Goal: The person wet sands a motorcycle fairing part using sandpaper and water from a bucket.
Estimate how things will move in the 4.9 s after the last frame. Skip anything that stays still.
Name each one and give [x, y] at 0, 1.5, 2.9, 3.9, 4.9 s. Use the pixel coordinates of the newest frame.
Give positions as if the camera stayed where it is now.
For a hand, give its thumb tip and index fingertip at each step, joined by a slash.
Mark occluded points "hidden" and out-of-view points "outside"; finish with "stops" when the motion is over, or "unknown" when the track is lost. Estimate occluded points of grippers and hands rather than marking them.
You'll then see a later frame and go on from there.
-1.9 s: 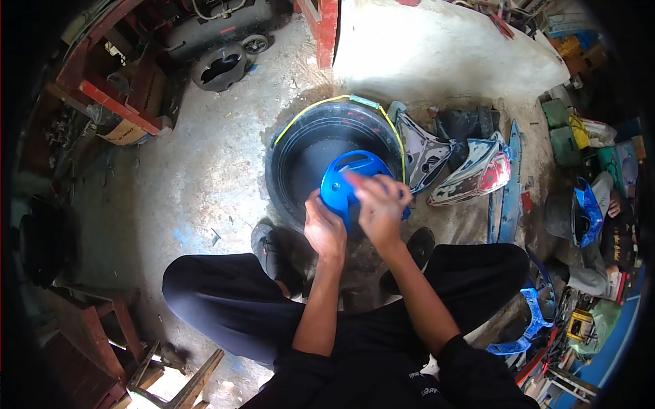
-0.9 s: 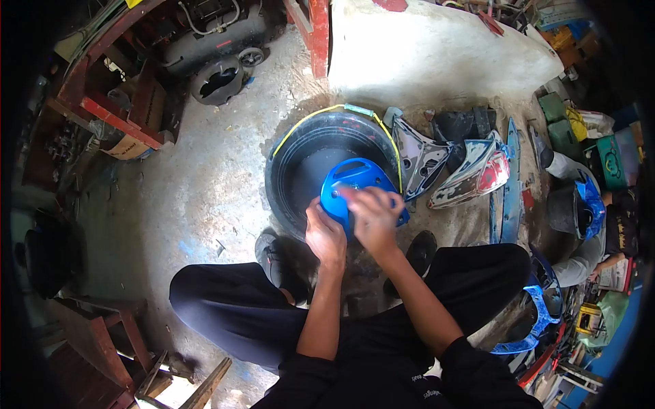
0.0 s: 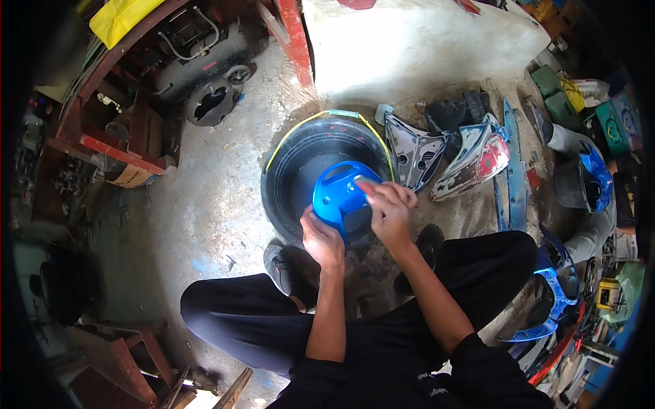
small gray-white piece of sandpaper: [364, 185] [334, 186] [344, 187] [330, 188] [324, 184]
left hand: [313, 214]/[311, 207] [313, 213]/[312, 206] [348, 203]/[348, 180] [340, 204]/[333, 184] [345, 206]/[324, 186]
right hand: [380, 197]/[372, 190] [343, 203]/[336, 189] [360, 206]/[354, 191] [358, 191]/[373, 167] [364, 181]/[375, 177]

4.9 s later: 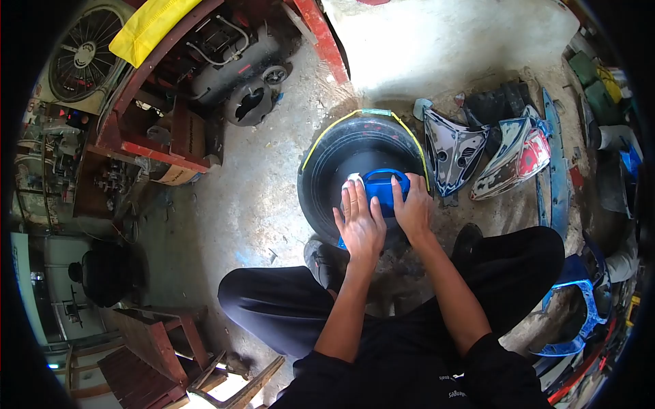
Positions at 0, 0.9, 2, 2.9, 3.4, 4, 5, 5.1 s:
small gray-white piece of sandpaper: [355, 185] [359, 195] [352, 189] [354, 175] [348, 187] [342, 227] [348, 178] [354, 208]
left hand: [376, 207]/[356, 186] [382, 214]/[360, 194] [379, 204]/[355, 186] [378, 187]/[354, 172] [374, 204]/[350, 186] [370, 247]/[345, 228] [369, 190]/[349, 174] [376, 227]/[354, 207]

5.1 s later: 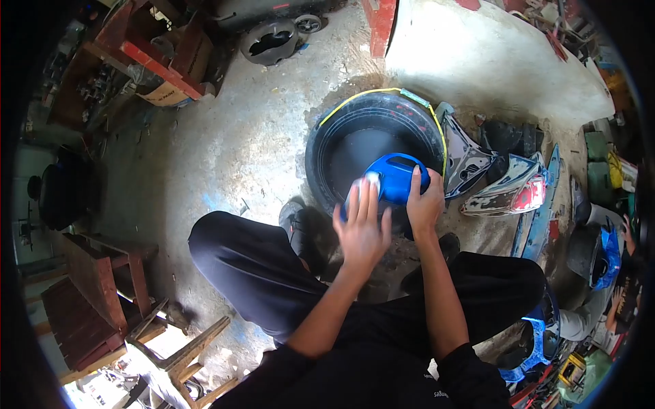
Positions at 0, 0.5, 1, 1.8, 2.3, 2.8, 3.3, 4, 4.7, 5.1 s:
small gray-white piece of sandpaper: [370, 184] [367, 209] [375, 193] [367, 207] [348, 206] [354, 202] [358, 191] [376, 173] [373, 164] [367, 188]
left hand: [388, 211]/[372, 183] [382, 237]/[366, 211] [391, 221]/[375, 192] [381, 234]/[367, 206] [365, 231]/[351, 206] [373, 230]/[357, 202] [377, 219]/[360, 191] [390, 202]/[374, 175] [394, 195]/[379, 165] [385, 218]/[372, 189]

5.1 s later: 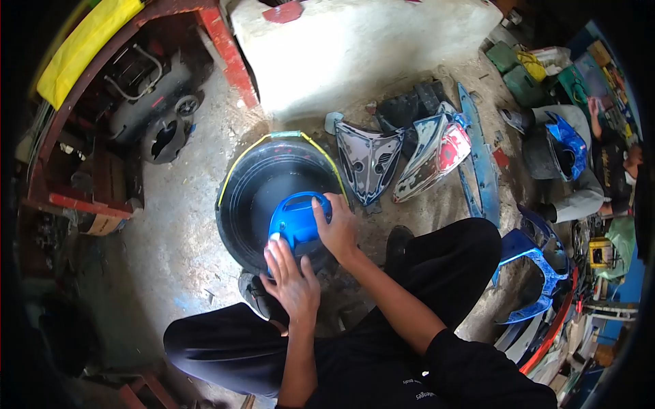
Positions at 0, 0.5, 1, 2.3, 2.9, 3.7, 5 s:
small gray-white piece of sandpaper: [275, 242] [271, 259] [268, 259] [276, 255] [264, 207] [280, 261] [284, 265]
left hand: [305, 258]/[280, 240] [298, 276]/[275, 259] [300, 269]/[273, 255] [307, 272]/[275, 253] [298, 216]/[267, 203] [309, 277]/[280, 260] [313, 275]/[281, 260]

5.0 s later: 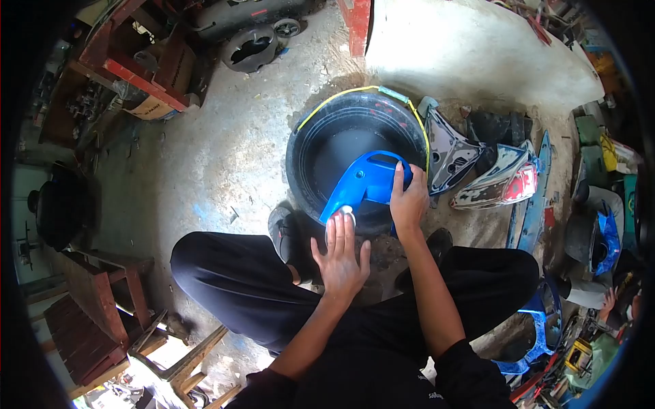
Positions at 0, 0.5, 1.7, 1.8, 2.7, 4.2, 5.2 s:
small gray-white piece of sandpaper: [345, 216] [332, 200] [346, 214] [334, 197] [345, 185] [336, 204] [353, 165]
left hand: [368, 237]/[345, 209] [362, 221]/[334, 198] [367, 235]/[345, 207] [358, 222]/[335, 197] [364, 211]/[349, 186] [354, 230]/[340, 204] [379, 191]/[359, 165]

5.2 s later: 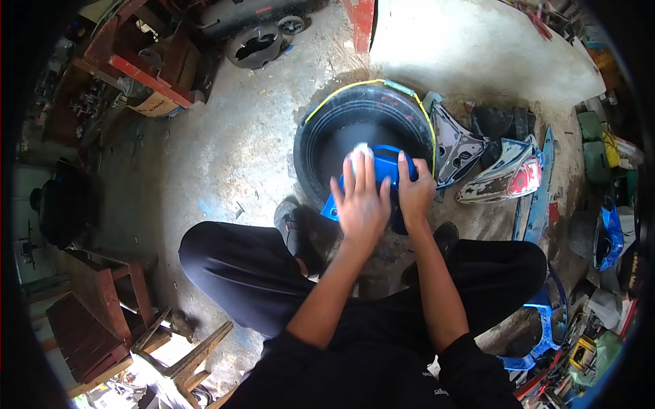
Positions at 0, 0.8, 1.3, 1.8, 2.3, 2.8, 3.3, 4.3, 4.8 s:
small gray-white piece of sandpaper: [361, 155] [375, 166] [355, 142] [361, 142] [350, 152] [350, 201] [357, 165] [353, 200] [351, 200]
left hand: [387, 181]/[367, 155] [389, 197]/[378, 167] [380, 160]/[359, 139] [385, 163]/[365, 140] [375, 174]/[357, 151] [353, 208]/[346, 192] [360, 172]/[340, 165] [358, 203]/[336, 187] [355, 205]/[321, 185]

